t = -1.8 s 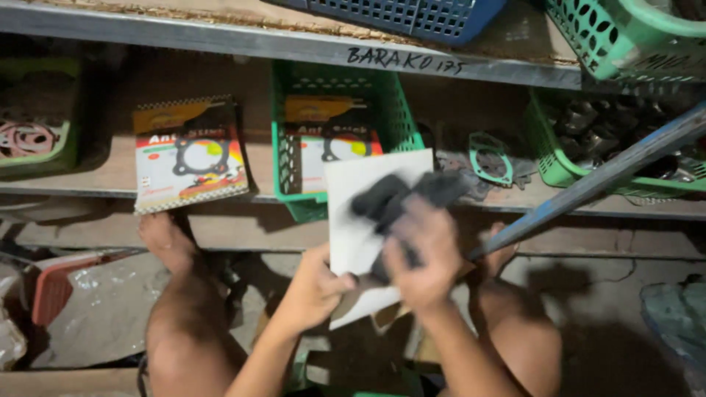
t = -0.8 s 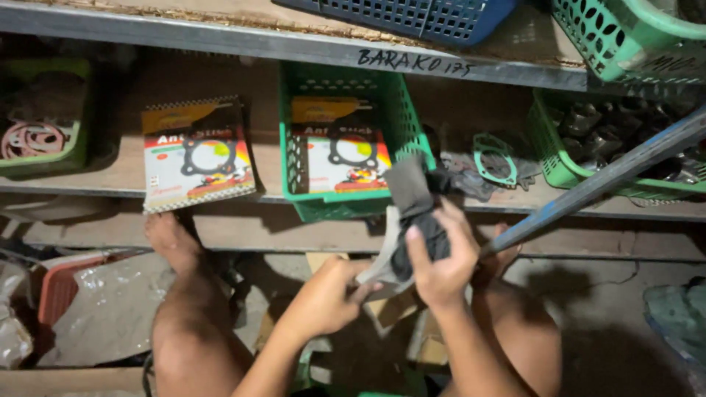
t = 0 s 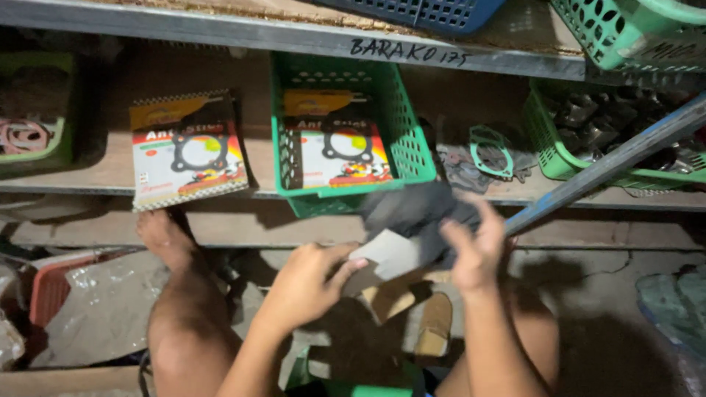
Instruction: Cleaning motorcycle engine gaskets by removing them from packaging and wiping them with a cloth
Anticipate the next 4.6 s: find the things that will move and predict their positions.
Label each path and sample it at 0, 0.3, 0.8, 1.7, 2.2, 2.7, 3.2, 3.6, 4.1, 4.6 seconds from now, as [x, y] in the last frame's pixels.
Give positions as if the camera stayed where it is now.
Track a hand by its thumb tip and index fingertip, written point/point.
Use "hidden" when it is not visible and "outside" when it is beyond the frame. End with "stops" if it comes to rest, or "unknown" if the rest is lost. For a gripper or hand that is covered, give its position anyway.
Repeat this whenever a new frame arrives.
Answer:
dark gray cloth: [419, 215] [378, 237] [383, 256] [411, 240] [411, 230] [387, 258] [387, 234] [381, 236] [389, 240] [426, 234]
Anti-Stick gasket packet: [381, 259] [360, 265] [364, 259] [354, 247] [350, 240] [359, 257] [350, 246] [346, 241] [346, 243] [334, 237]
left hand: [359, 265]/[357, 259] [371, 261]/[360, 264] [360, 266]/[363, 260] [322, 243]/[320, 251] [303, 227]/[307, 236] [356, 260]/[345, 240] [324, 251]/[314, 254] [324, 251]/[319, 248] [323, 253]/[320, 249] [283, 233]/[277, 231]
right hand: [447, 230]/[454, 197] [396, 254]/[392, 213] [383, 250]/[385, 237] [413, 226]/[414, 219] [412, 224]/[414, 223] [385, 249]/[388, 242] [399, 238]/[403, 230] [393, 245]/[394, 229] [392, 244]/[391, 229] [426, 229]/[425, 221]

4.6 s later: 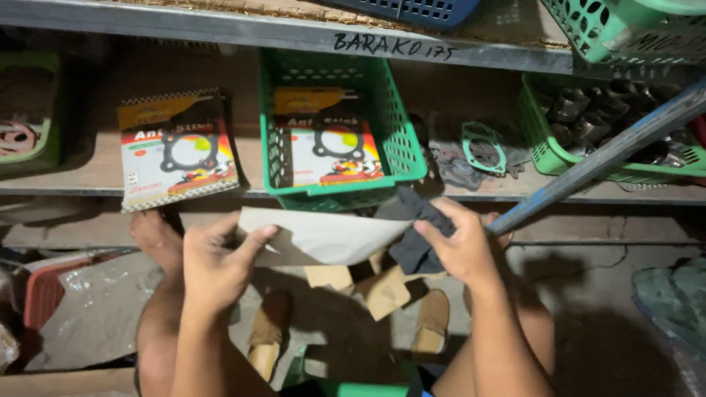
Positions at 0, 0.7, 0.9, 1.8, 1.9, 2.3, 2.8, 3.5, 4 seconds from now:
dark gray cloth: [418, 232] [375, 249] [377, 247] [361, 260] [377, 246] [383, 250] [388, 247] [409, 226] [430, 263]
Anti-Stick gasket packet: [325, 236] [335, 260] [336, 258] [327, 253] [326, 246] [322, 247] [329, 244] [331, 235] [374, 249]
left hand: [273, 233]/[268, 231] [339, 262]/[325, 249] [353, 257]/[332, 265] [319, 249]/[311, 252] [301, 245]/[289, 247] [289, 230]/[277, 247] [289, 215]/[264, 195] [297, 234]/[284, 244] [335, 300]/[326, 301]
right hand: [418, 226]/[418, 218] [372, 249]/[380, 245] [377, 250]/[384, 238] [364, 244]/[362, 233] [382, 233]/[379, 225] [389, 238]/[391, 225] [384, 230]/[389, 239] [410, 209]/[424, 198] [442, 210]/[424, 206]

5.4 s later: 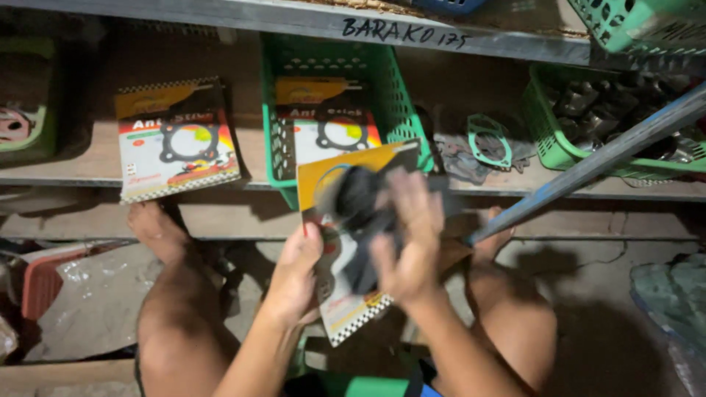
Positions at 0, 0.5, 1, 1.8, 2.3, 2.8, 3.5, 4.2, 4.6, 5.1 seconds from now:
dark gray cloth: [370, 215] [411, 201] [386, 203] [404, 237] [410, 283] [398, 256] [388, 257] [391, 258] [391, 267] [390, 270]
Anti-Stick gasket packet: [359, 237] [371, 251] [353, 243] [283, 194] [321, 192] [354, 146] [344, 151] [346, 149] [335, 159] [326, 164]
left hand: [313, 230]/[335, 232] [327, 238]/[350, 237] [304, 230]/[332, 225] [192, 189]/[235, 172] [228, 202]/[265, 215] [289, 208]/[301, 214] [311, 221]/[296, 236] [303, 225]/[300, 215] [325, 235]/[303, 196] [329, 227]/[307, 207]
right hand: [374, 236]/[389, 182] [415, 221]/[407, 197] [384, 223]/[392, 209] [412, 223]/[404, 204] [399, 225]/[382, 216] [414, 201]/[400, 204] [385, 200]/[383, 231] [390, 211]/[391, 236] [381, 225]/[391, 249] [368, 217]/[397, 250]

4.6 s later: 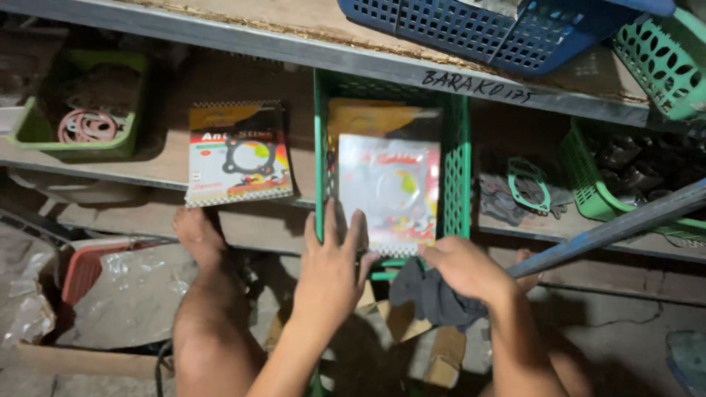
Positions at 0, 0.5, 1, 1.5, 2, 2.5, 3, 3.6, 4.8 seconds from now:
dark gray cloth: [432, 293] [437, 298] [432, 290] [432, 261] [330, 290] [298, 261] [299, 259] [299, 260] [303, 271]
Anti-Stick gasket packet: [388, 182] [381, 187] [381, 184] [392, 163] stops
Anti-Stick gasket packet: [238, 153] [238, 153] [238, 153] [238, 153] [238, 153] [238, 153] [238, 153] [238, 155] [252, 194]
left hand: [375, 255]/[357, 215] [380, 248]/[359, 225] [378, 223]/[355, 212] [382, 219]/[365, 170] [246, 218]/[228, 193] [220, 227]/[196, 202] [219, 229]/[207, 211] [209, 229]/[199, 211] [190, 221]/[189, 215]
right hand: [427, 251]/[433, 276] [420, 243]/[443, 278] [430, 251]/[433, 236] [443, 227]/[450, 207] [326, 249]/[322, 223] [288, 229]/[312, 193] [296, 226]/[323, 191] [301, 225]/[321, 189] [319, 228]/[339, 228]

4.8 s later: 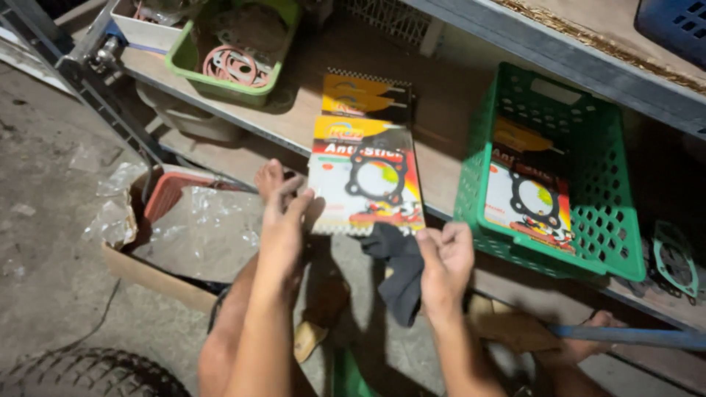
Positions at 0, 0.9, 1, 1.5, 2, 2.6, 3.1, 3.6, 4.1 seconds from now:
dark gray cloth: [397, 270] [545, 356] [582, 333] [535, 279] [630, 255] [587, 308] [643, 288] [644, 290] [619, 291]
Anti-Stick gasket packet: [365, 176] [404, 223] [421, 234] [518, 268] [544, 319] [548, 319] [533, 308] [540, 313] [536, 305]
left hand: [308, 189]/[299, 180] [369, 228]/[377, 222] [385, 240]/[392, 233] [486, 284]/[490, 286] [551, 345]/[539, 315] [533, 331]/[519, 316] [519, 287]/[522, 301] [523, 286]/[529, 306] [514, 277]/[518, 307]
right hand: [425, 232]/[448, 238] [566, 309]/[578, 301] [650, 314]/[663, 307] [495, 337]/[497, 291] [583, 293]/[607, 253] [520, 347]/[544, 295] [592, 306]/[612, 275] [611, 307]/[655, 281] [591, 299]/[625, 279]

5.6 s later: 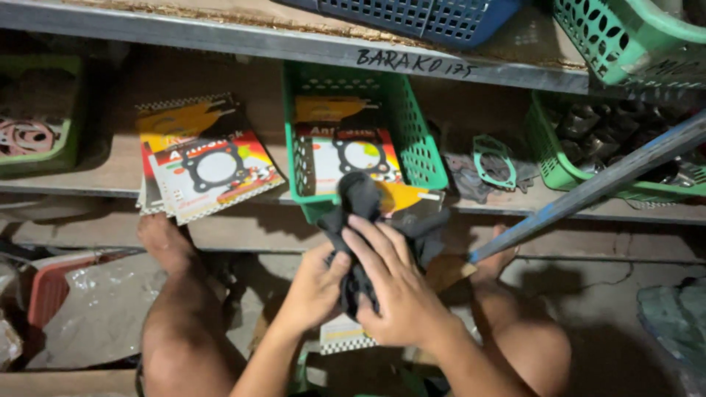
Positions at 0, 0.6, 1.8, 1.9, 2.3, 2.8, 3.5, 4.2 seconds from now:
dark gray cloth: [373, 234] [371, 231] [362, 246] [360, 233] [372, 231] [393, 207] [346, 261] [399, 228]
Anti-Stick gasket packet: [377, 262] [378, 245] [366, 232] [367, 235] [374, 239] [366, 240] [352, 217] [322, 201]
left hand: [348, 254]/[360, 254] [331, 242]/[348, 251] [305, 233]/[341, 237] [309, 231]/[347, 228] [329, 233]/[351, 258] [317, 232]/[347, 248] [304, 231]/[324, 235] [273, 218]/[299, 219]
right hand: [362, 297]/[348, 232] [355, 282]/[345, 233] [336, 298]/[338, 284] [346, 282]/[345, 259] [355, 267]/[354, 253] [375, 237]/[378, 208] [325, 320]/[324, 303] [391, 267]/[387, 250]

